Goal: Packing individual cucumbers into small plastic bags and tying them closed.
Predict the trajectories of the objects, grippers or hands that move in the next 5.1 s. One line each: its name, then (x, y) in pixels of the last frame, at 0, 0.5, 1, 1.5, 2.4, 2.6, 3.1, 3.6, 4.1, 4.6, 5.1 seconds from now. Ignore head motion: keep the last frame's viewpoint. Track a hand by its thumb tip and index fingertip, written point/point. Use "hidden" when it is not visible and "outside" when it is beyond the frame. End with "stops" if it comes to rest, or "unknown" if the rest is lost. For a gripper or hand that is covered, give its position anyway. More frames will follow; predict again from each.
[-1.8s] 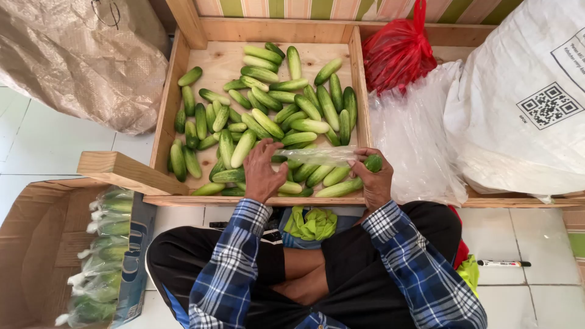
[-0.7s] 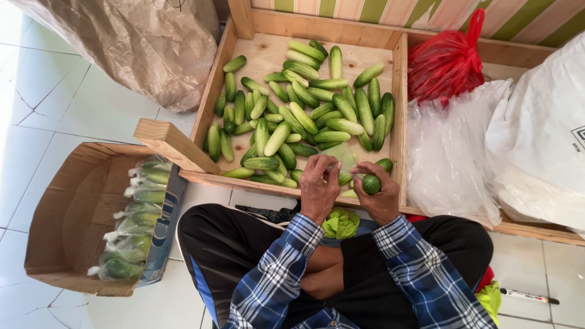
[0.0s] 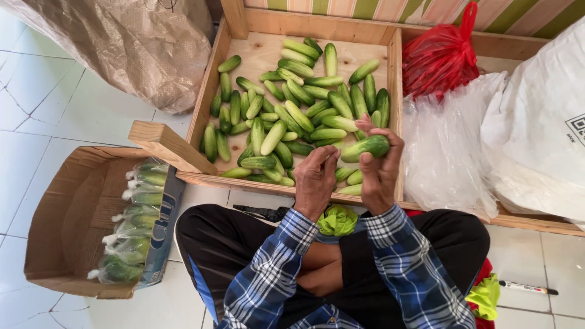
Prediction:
dark-tipped green cucumber: (366, 149) (352, 155) (346, 153) (335, 176) (329, 174) (328, 175) (331, 170) (320, 174) (320, 173) (325, 164) (332, 175)
small clear plastic bag: (344, 157) (340, 158) (339, 158) (334, 164) (334, 158) (335, 161) (338, 157) (328, 160) (327, 160) (331, 153) (337, 167)
left hand: (335, 149)/(338, 151) (336, 142)/(337, 146) (341, 139)/(342, 141) (335, 133)/(334, 134) (320, 139)/(329, 131) (323, 142)/(330, 135) (336, 142)/(338, 137) (321, 142)/(328, 139) (330, 147)/(327, 140) (332, 131)/(330, 129) (348, 139)/(341, 131)
right hand: (365, 153)/(371, 132) (348, 162)/(353, 140) (343, 162)/(341, 142) (342, 163)/(333, 152) (353, 146)/(363, 120) (354, 143)/(358, 136) (365, 137)/(372, 111) (356, 136)/(355, 132) (345, 135)/(346, 130) (341, 138)/(344, 131) (342, 148)/(347, 138)

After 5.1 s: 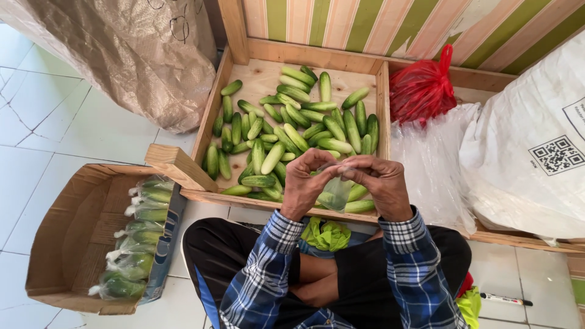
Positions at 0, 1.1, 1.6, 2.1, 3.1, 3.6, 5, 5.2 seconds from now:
dark-tipped green cucumber: (331, 197) (335, 196) (329, 199) (319, 206) (335, 207) (334, 205) (322, 180) (322, 189)
small clear plastic bag: (335, 190) (338, 190) (332, 193) (325, 199) (336, 198) (335, 199) (323, 184) (321, 193)
left hand: (346, 166)/(339, 158) (350, 175)/(347, 166) (346, 175)/(341, 167) (346, 176)/(350, 180) (342, 168)/(345, 165) (346, 169)/(347, 166) (319, 182)/(330, 193) (314, 191)/(319, 201)
right hand: (340, 173)/(344, 165) (345, 181)/(350, 172) (342, 179)/(343, 171) (345, 177)/(346, 170) (351, 172)/(353, 158) (349, 168)/(352, 161) (328, 194)/(328, 190) (330, 215)/(327, 212)

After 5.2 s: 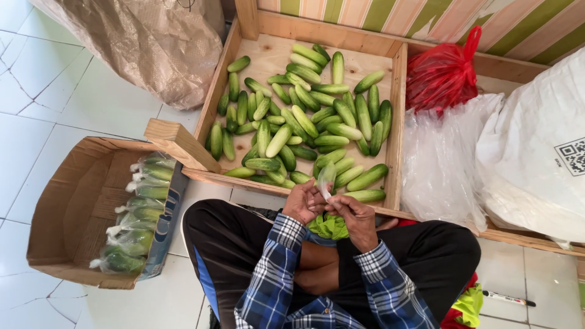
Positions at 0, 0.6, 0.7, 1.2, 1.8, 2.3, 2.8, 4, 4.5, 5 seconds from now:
dark-tipped green cucumber: (327, 174) (329, 178) (329, 178) (325, 178) (333, 186) (330, 189) (326, 190) stops
left hand: (319, 175)/(323, 186) (323, 185)/(325, 191) (325, 189)/(326, 193) (323, 188)/(318, 191) (326, 178)/(328, 179) (316, 180)/(319, 175) (316, 178)/(315, 180) (324, 180)/(321, 174) (314, 174)/(316, 177) (321, 180)/(318, 179)
right hand: (334, 201)/(331, 198) (334, 209)/(336, 201) (335, 207)/(338, 200) (329, 207)/(330, 203) (334, 177)/(331, 176) (326, 173)/(331, 160) (323, 176)/(322, 172) (324, 178)/(321, 172) (318, 181)/(321, 168) (324, 179)/(325, 173)

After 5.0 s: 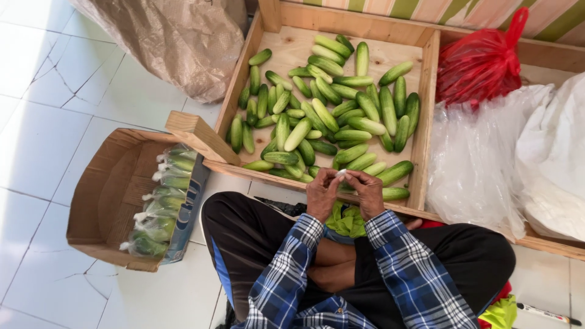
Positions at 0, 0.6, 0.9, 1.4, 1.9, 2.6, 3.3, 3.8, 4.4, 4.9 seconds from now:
dark-tipped green cucumber: (345, 186) (320, 176) (257, 175) (167, 187) (171, 190) stops
small clear plastic bag: (343, 181) (318, 173) (255, 172) (164, 186) (167, 189) stops
left hand: (341, 176)/(338, 175) (299, 159)/(298, 162) (216, 164)/(217, 166) (132, 195)/(137, 198) (144, 200)/(148, 203) (157, 201)/(151, 200) (176, 194)/(174, 193) (250, 166)/(250, 169) (344, 180)/(340, 183) (343, 154)/(347, 145)
right hand: (345, 174)/(345, 169) (317, 191)/(324, 169) (267, 181)/(275, 161) (175, 193)/(181, 172) (189, 193)/(179, 175) (170, 204)/(177, 196) (189, 189)/(188, 183) (269, 178)/(266, 174) (367, 172)/(365, 169) (362, 154)/(370, 142)

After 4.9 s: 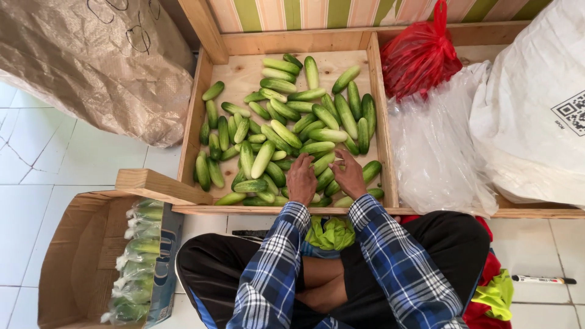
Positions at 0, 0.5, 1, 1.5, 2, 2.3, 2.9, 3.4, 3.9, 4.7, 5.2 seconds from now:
pale-tipped green cucumber: (317, 147) (317, 147) (323, 160) (319, 175) (310, 187) (297, 189) (329, 207) (331, 215) (327, 217) (340, 241) (337, 217)
lime green cloth: (330, 232) (330, 232) (330, 232) (330, 232) (331, 227) (337, 221) (332, 224) (334, 253) (334, 251) (354, 218) (339, 246)
left hand: (311, 168)/(313, 159) (314, 162)/(312, 146) (319, 170)/(318, 160) (321, 183)/(315, 172) (303, 186)/(303, 171) (291, 187)/(296, 176) (330, 217)/(325, 198) (317, 212)/(326, 198) (312, 217)/(325, 199) (335, 218)/(340, 207) (328, 212)/(333, 200)
right hand: (330, 165)/(334, 150) (328, 159)/(337, 139) (329, 157)/(331, 150) (334, 174)/(337, 169) (324, 232)/(329, 231) (342, 229)/(342, 215) (336, 244)/(338, 224) (337, 266)/(339, 246) (336, 263)/(338, 247) (357, 230)/(362, 214) (343, 257)/(346, 242)

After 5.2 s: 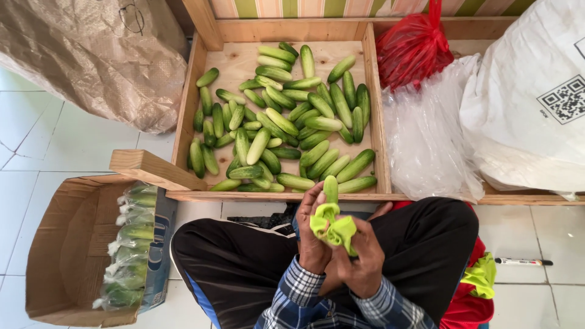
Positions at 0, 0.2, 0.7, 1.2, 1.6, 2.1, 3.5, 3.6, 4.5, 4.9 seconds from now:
pale-tipped green cucumber: (331, 199) (331, 211) (337, 216) (329, 192) (314, 192) (317, 192) (385, 176) stops
lime green cloth: (333, 228) (349, 190) (355, 194) (342, 212) (337, 210) (332, 219) (325, 217) stops
left hand: (322, 195)/(326, 185) (322, 196)/(328, 186) (329, 198)/(337, 193) (321, 188)/(332, 182) (305, 176)/(318, 177) (310, 180)/(319, 181) (384, 162)/(392, 168) (380, 161)/(387, 167) (382, 163)/(388, 170) (386, 162)/(392, 169)
right hand: (336, 238)/(339, 224) (348, 198)/(352, 187) (352, 207)/(361, 196) (337, 223)/(336, 211) (339, 220)/(344, 205) (339, 213)/(337, 202) (401, 171)/(413, 157) (397, 180)/(409, 160) (430, 148)/(426, 146) (462, 143)/(459, 135)

